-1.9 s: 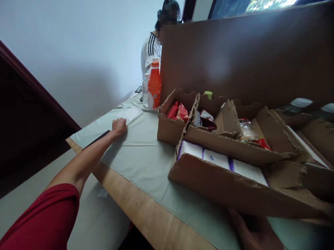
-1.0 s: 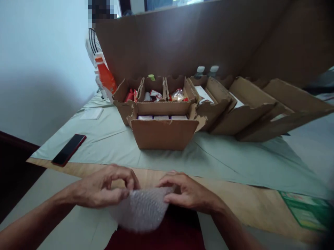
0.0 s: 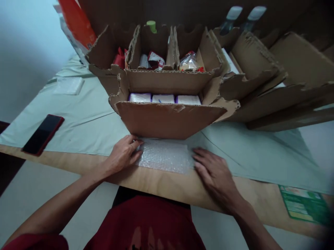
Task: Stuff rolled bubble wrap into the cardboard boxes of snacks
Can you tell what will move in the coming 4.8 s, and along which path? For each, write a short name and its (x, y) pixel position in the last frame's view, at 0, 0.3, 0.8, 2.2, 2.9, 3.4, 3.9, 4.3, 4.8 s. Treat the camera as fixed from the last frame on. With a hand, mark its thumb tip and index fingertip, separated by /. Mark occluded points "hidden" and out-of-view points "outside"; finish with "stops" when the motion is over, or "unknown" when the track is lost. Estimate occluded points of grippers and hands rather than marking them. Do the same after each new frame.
flat bubble wrap sheet: (164, 156) (157, 154) (167, 157) (169, 173) (164, 94) (167, 93) (170, 91) (170, 91) (147, 108)
cardboard box of white and purple packs: (168, 111) (168, 111) (168, 111) (168, 111) (168, 111) (168, 111) (168, 111) (167, 113) (153, 122)
left hand: (139, 149)/(143, 144) (129, 143)/(131, 135) (120, 162)/(127, 166) (134, 165)/(136, 146) unknown
right hand: (192, 162)/(187, 155) (187, 150)/(182, 144) (208, 175)/(198, 173) (196, 170)/(196, 153) (209, 100)/(197, 110) unknown

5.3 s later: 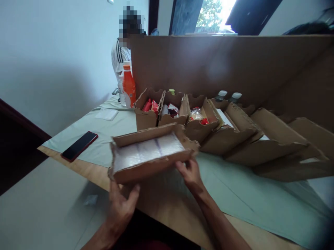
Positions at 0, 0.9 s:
flat bubble wrap sheet: (148, 151) (109, 114)
cardboard box of white and purple packs: (150, 156) (111, 120)
left hand: (135, 181)/(120, 164) (123, 135)/(95, 126)
right hand: (174, 158)/(172, 150) (134, 148)/(132, 140)

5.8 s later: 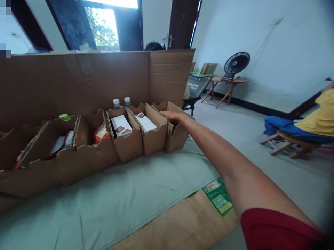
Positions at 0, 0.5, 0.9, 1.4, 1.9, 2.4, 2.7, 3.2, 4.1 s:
small bubble wrap piece: hidden (162, 101) (143, 184) outside outside (85, 248) outside stops
right hand: (155, 120)/(156, 118) (167, 96)/(168, 96) (160, 169)/(162, 171) outside (82, 228)/(78, 235) (132, 183)/(131, 180) (151, 124)/(148, 126) unknown

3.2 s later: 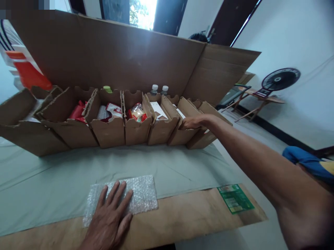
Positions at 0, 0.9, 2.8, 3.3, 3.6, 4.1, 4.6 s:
small bubble wrap piece: hidden (129, 202) (121, 188) stops
long bubble wrap sheet: hidden hidden hidden hidden hidden (176, 113) (120, 200)
left hand: (126, 210)/(133, 192) (130, 208)/(114, 180) (127, 209)/(129, 190) (126, 208)/(129, 190) (125, 207)/(129, 191) (123, 208)/(125, 189) (121, 204)/(110, 173)

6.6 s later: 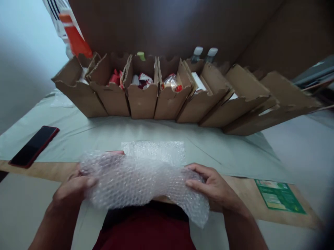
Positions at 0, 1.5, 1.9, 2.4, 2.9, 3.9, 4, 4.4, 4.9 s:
long bubble wrap sheet: (146, 182) (139, 161) (142, 162) (143, 170) (147, 159) (144, 154) stops
long bubble wrap sheet: (135, 81) (135, 81) (135, 81) (135, 81) (135, 81) (141, 81) (142, 81) (147, 81) (148, 159)
right hand: (182, 179)/(179, 175) (161, 159)/(156, 160) (154, 160)/(158, 144) (162, 166)/(161, 157) (167, 152)/(174, 136) (139, 83)/(136, 79) (140, 82)/(139, 80) (160, 93)/(165, 90) (169, 165)/(167, 155)

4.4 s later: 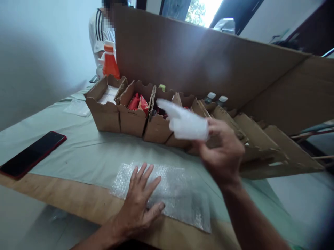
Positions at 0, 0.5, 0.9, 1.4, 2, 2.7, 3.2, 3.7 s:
long bubble wrap sheet: (185, 123) (167, 199) (169, 212) (167, 217) (182, 229) (183, 227) (151, 194) (158, 192)
left hand: (161, 203)/(163, 179) (163, 209)/(167, 186) (158, 227)/(164, 184) (165, 220)/(165, 211) (172, 233)/(171, 235) (135, 211)/(133, 212) (154, 209)/(161, 187) (159, 216)/(162, 188)
right hand: (191, 132)/(199, 133) (187, 209)/(184, 195) (180, 212)/(176, 198) (186, 204)/(183, 193) (203, 213)/(201, 201) (221, 216)/(222, 212) (180, 201)/(184, 183) (176, 125)/(171, 123)

